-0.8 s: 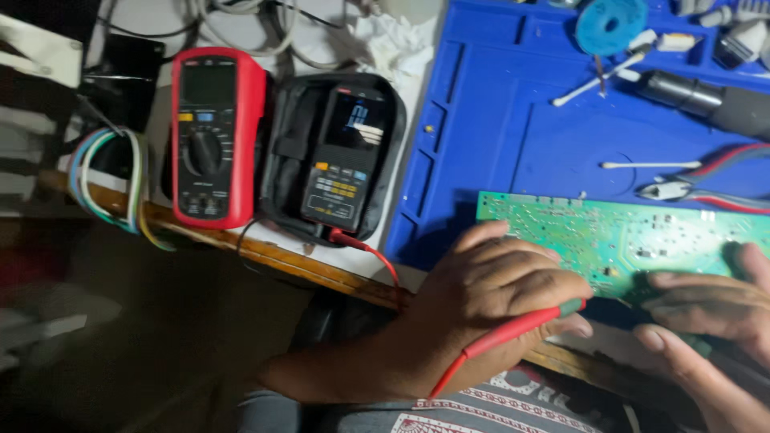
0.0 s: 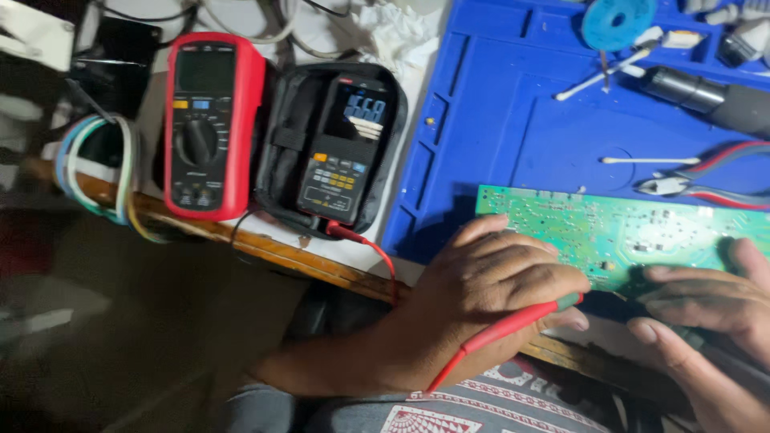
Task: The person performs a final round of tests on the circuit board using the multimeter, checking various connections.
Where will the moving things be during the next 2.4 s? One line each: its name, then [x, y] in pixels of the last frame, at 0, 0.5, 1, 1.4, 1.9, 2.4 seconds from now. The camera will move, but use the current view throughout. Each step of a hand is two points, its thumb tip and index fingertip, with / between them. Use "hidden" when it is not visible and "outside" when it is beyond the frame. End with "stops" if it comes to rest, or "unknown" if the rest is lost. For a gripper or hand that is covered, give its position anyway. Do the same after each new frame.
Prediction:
red multimeter probe: [520, 320] [502, 320] [509, 322] [516, 319] [512, 326] [505, 329]
black multimeter probe: [740, 363] [766, 381] [752, 374] [730, 359] outside outside
right hand: [638, 333]/[656, 321] [637, 322]/[655, 325] [640, 326]/[656, 327] [636, 325]/[641, 327] [646, 329]/[668, 329] [677, 314]/[681, 288]

